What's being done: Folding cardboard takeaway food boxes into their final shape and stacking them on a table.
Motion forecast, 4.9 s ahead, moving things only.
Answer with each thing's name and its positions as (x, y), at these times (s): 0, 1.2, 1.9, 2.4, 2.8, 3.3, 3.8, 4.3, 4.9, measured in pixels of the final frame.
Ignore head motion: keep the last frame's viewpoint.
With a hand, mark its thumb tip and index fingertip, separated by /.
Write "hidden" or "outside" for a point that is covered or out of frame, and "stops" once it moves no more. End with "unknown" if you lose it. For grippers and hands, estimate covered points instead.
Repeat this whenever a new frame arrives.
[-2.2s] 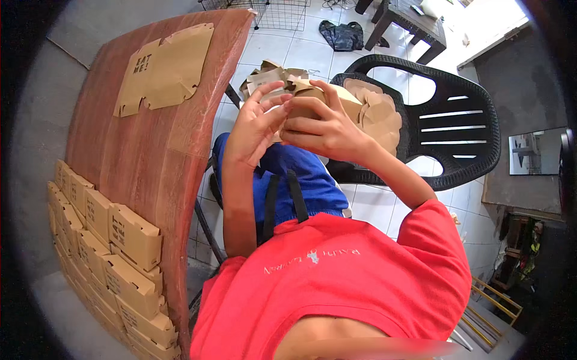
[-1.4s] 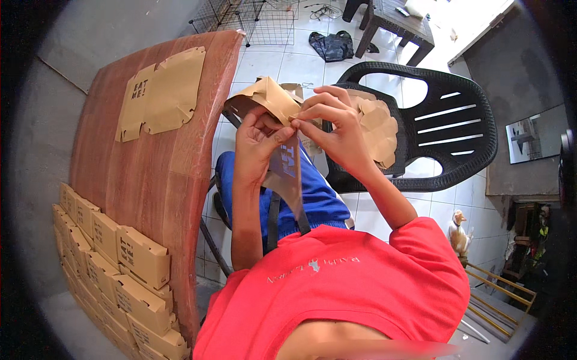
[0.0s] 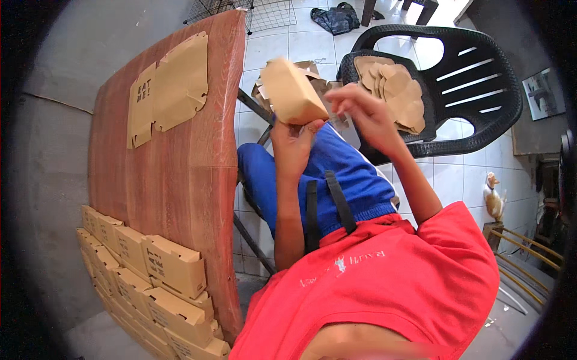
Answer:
brown cardboard EAT ME takeaway box: (293, 93) (332, 174) (322, 174) (284, 103) (299, 129) (292, 123) (301, 143) (270, 144) (323, 137)
left hand: (320, 122)/(305, 106) (329, 217)/(339, 206) (270, 118)/(287, 116) (295, 119)/(260, 103) (301, 117)/(265, 102) (317, 125)/(270, 96) (314, 125)/(279, 98) (305, 128)/(270, 111) (375, 162)/(368, 117)
right hand: (343, 105)/(330, 100) (339, 124)/(336, 125) (318, 149)/(315, 140) (322, 104)/(320, 98) (319, 113)/(322, 109) (322, 126)/(323, 122) (319, 133)/(307, 115) (315, 117)/(305, 103) (347, 98)/(328, 78)

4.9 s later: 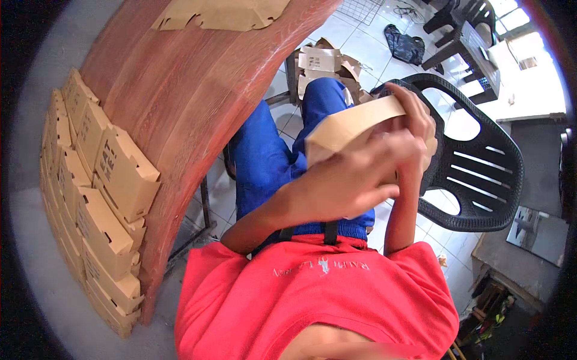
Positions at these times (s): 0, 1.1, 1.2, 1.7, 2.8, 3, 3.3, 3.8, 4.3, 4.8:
brown cardboard EAT ME takeaway box: (352, 130) (363, 123) (362, 123) (358, 118) (366, 134) (366, 127) (374, 119) (374, 123) (347, 118) (366, 137)
left hand: (394, 184)/(420, 143) (333, 121)/(336, 121) (333, 121)/(336, 121) (332, 128)/(325, 130) (345, 141)/(337, 138) (346, 139)/(337, 135) (353, 131)/(341, 105) (346, 136)/(340, 100) (306, 116)/(304, 89) (322, 111)/(323, 88)
right hand: (396, 113)/(393, 85) (354, 121)/(354, 117) (353, 123)/(353, 120) (340, 132)/(342, 123) (361, 139)/(361, 138) (360, 131)/(360, 127) (365, 123)/(364, 115) (352, 126)/(349, 121) (337, 155)/(329, 139) (406, 125)/(408, 84)

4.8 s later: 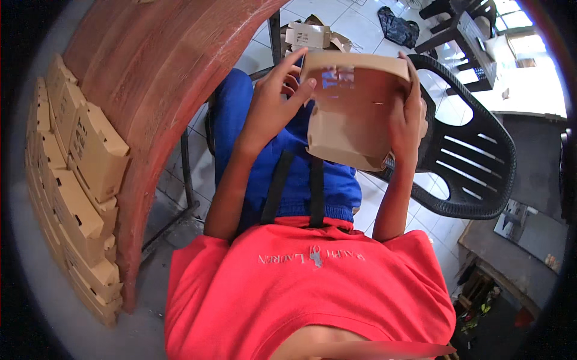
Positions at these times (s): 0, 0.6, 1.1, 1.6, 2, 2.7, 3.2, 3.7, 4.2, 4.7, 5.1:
brown cardboard EAT ME takeaway box: (353, 110) (308, 75) (304, 92) (305, 98) (302, 100) (292, 98) (307, 90) (306, 86) (353, 81) (134, 58) (101, 119)
left hand: (306, 82)/(308, 58) (277, 98)/(287, 68) (317, 104)/(288, 58) (300, 94)/(288, 69) (308, 100)/(290, 66) (293, 84)/(290, 72) (306, 102)/(301, 79) (278, 81)/(307, 82) (329, 119)/(296, 60) (311, 108)/(305, 98) (307, 110)/(301, 100)
right hand: (397, 100)/(399, 57) (332, 119)/(363, 93) (361, 123)/(339, 87) (343, 109)/(322, 101) (323, 115)/(316, 93) (306, 122)/(312, 92) (304, 115)/(319, 83) (287, 127)/(294, 85) (365, 83)/(346, 76) (147, 67)/(129, 47) (79, 124)/(87, 94)

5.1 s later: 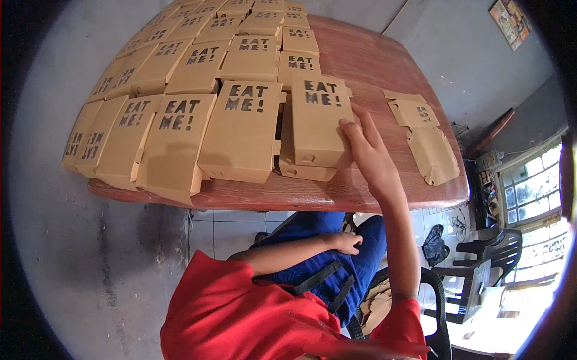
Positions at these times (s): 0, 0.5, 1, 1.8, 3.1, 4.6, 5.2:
brown cardboard EAT ME takeaway box: (320, 121) (307, 122) (310, 122) (307, 130) stops
left hand: (358, 253)/(359, 243) (358, 254)/(359, 244) (364, 256)/(365, 250) (357, 218)/(362, 197) (361, 246)/(360, 241) (362, 245)/(360, 242) (356, 244)/(356, 241)
right hand: (345, 122)/(349, 108) (332, 123)/(337, 109) (331, 74)/(322, 75) (314, 88)/(307, 85) (282, 38)/(282, 48) (401, 132)/(414, 118) (397, 124)/(394, 101)

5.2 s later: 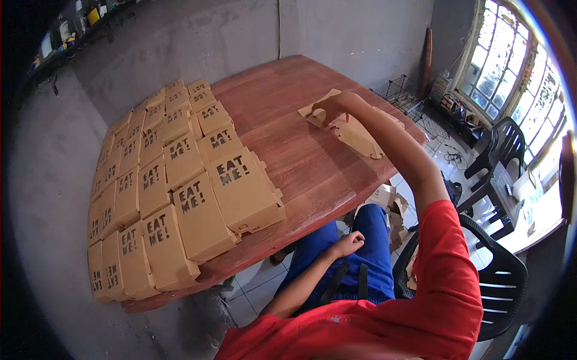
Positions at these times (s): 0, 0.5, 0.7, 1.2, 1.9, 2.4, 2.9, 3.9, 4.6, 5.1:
flat brown cardboard EAT ME box blank: (350, 126) (348, 129) (349, 129) (351, 129) (384, 132) (384, 142) (398, 149) (477, 188) (460, 186) (451, 192)
left hand: (364, 243)/(363, 239) (364, 242)/(364, 239) (365, 243)/(364, 241) (364, 243)/(363, 240) (366, 243)/(366, 241) (363, 246)/(363, 242) (368, 246)/(368, 242) (435, 183)/(437, 168) (419, 176)/(423, 166) (414, 178)/(418, 169)
right hand: (326, 129)/(314, 112) (332, 125)/(309, 117) (336, 124)/(313, 118) (327, 130)/(314, 116) (366, 121)/(361, 114) (383, 117)/(389, 111) (418, 146)/(426, 127) (495, 252)/(513, 229) (463, 237)/(468, 229) (460, 232)/(469, 224)

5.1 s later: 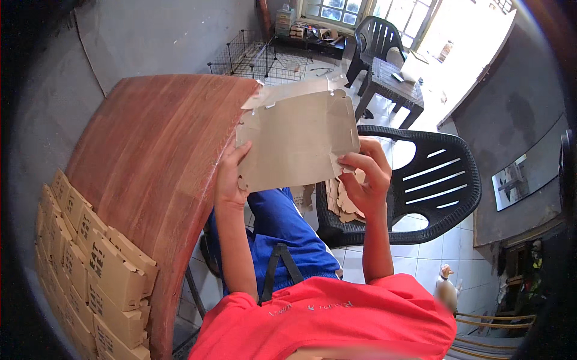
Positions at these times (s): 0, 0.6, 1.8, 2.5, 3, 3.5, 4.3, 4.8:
flat brown cardboard EAT ME box blank: (298, 133) (285, 124) (296, 142) (255, 125) (254, 120) (260, 118) (291, 115) (276, 140)
left hand: (250, 142)/(254, 127) (242, 139)/(247, 125) (280, 150)/(282, 133) (281, 165)/(247, 128) (271, 158)/(245, 121) (274, 155)/(250, 121) (293, 166)/(292, 161) (280, 153)/(251, 122)
right hand: (339, 169)/(342, 156) (323, 161)/(331, 151) (289, 177)/(287, 167) (293, 167)/(296, 158) (283, 166)/(281, 155) (287, 165)/(282, 156) (301, 137)/(307, 114) (299, 144)/(297, 135)

